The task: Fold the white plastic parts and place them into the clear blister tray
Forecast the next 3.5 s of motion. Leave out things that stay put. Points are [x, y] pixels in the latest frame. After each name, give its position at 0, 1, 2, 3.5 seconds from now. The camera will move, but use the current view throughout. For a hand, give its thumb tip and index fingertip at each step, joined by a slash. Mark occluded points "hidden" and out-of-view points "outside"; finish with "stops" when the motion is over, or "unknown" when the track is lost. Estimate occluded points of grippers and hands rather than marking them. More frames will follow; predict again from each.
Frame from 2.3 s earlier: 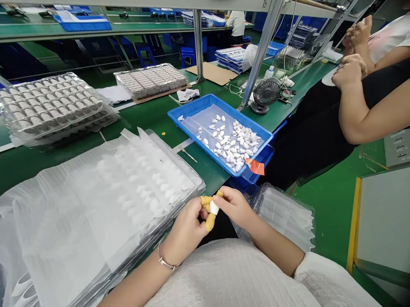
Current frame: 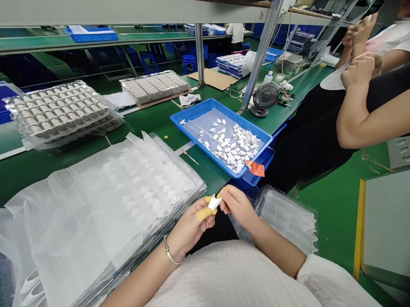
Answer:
left hand: [217, 207]/[216, 206] [219, 209]/[216, 211] [218, 209]/[219, 201] [213, 218]/[217, 206]
right hand: [221, 191]/[223, 205] [221, 193]/[224, 207] [228, 185]/[229, 195] [220, 198]/[223, 206]

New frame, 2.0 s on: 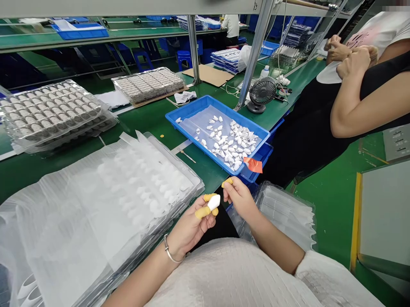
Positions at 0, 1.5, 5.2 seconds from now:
left hand: [214, 207]/[215, 199] [210, 216]/[214, 204] unknown
right hand: [225, 183]/[226, 192] [217, 196]/[220, 203] [198, 137]/[199, 139]

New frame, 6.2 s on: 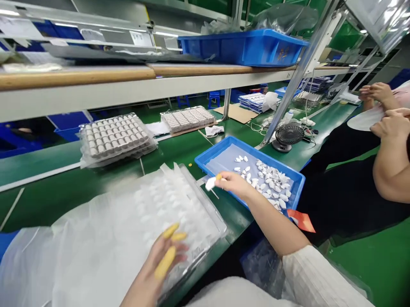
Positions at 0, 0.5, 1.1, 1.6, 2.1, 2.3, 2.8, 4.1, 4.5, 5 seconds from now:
small white plastic cap: [211, 182] [243, 282] [216, 277] [216, 270] [217, 262] [217, 260] [215, 260] [216, 260] [217, 260] [220, 264]
long white plastic shell: hidden hidden [200, 284] [200, 282] [202, 274] [202, 271] [202, 272] [202, 273] [203, 271] [205, 277]
right hand: [214, 181]/[216, 184] [230, 287]/[222, 244] [224, 269]/[223, 264] [211, 269]/[223, 262] [237, 218]/[236, 218] [229, 235]/[229, 235] [227, 228]/[225, 224] [222, 251]/[222, 253] [221, 248]/[224, 254] [224, 231]/[229, 245]

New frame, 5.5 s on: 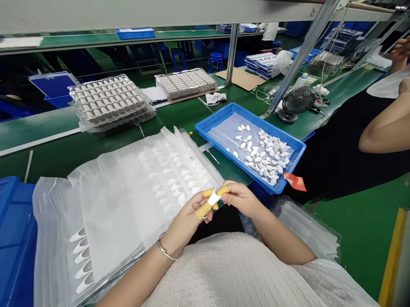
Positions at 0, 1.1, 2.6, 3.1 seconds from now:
small white plastic cap: [214, 198] [216, 202] [215, 206] [213, 212]
left hand: [213, 201]/[216, 194] [213, 209]/[215, 202] [211, 213]/[212, 207] [207, 220]/[209, 212]
right hand: [220, 197]/[219, 199] [219, 200]/[223, 201] [218, 209]/[222, 208] [216, 217]/[220, 214]

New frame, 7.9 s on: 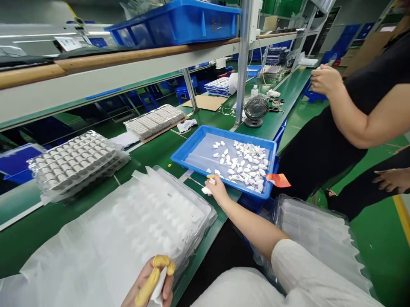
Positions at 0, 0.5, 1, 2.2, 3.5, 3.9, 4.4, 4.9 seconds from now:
small white plastic cap: [212, 181] [197, 190] [198, 188] hidden hidden hidden hidden hidden
long white plastic shell: [158, 288] [160, 275] [163, 264] outside [143, 273] [149, 274] [145, 278] [144, 279]
right hand: [206, 183]/[206, 179] [197, 195]/[194, 188] [205, 186]/[201, 184] outside [127, 298]/[155, 271] [151, 235]/[162, 247] [132, 268]/[154, 273] [131, 277]/[151, 274]

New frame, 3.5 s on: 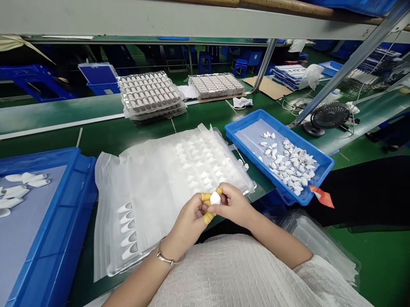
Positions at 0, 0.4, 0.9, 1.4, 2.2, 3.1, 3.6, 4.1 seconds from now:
long white plastic shell: [215, 199] [216, 202] [215, 203] [215, 203] [217, 205] [214, 202] [214, 203] [209, 207]
left hand: [216, 208]/[214, 201] [214, 210]/[215, 203] [209, 211]/[212, 204] [211, 210]/[214, 198] [211, 213]/[215, 205] [209, 211]/[211, 204] [209, 210]/[212, 202] [203, 214]/[207, 207]
right hand: [207, 208]/[223, 202] [226, 177]/[228, 190] [213, 192]/[223, 203] [216, 196]/[222, 203] [222, 183]/[229, 196] [214, 203]/[220, 203] [215, 194]/[219, 199] [211, 199]/[216, 205]

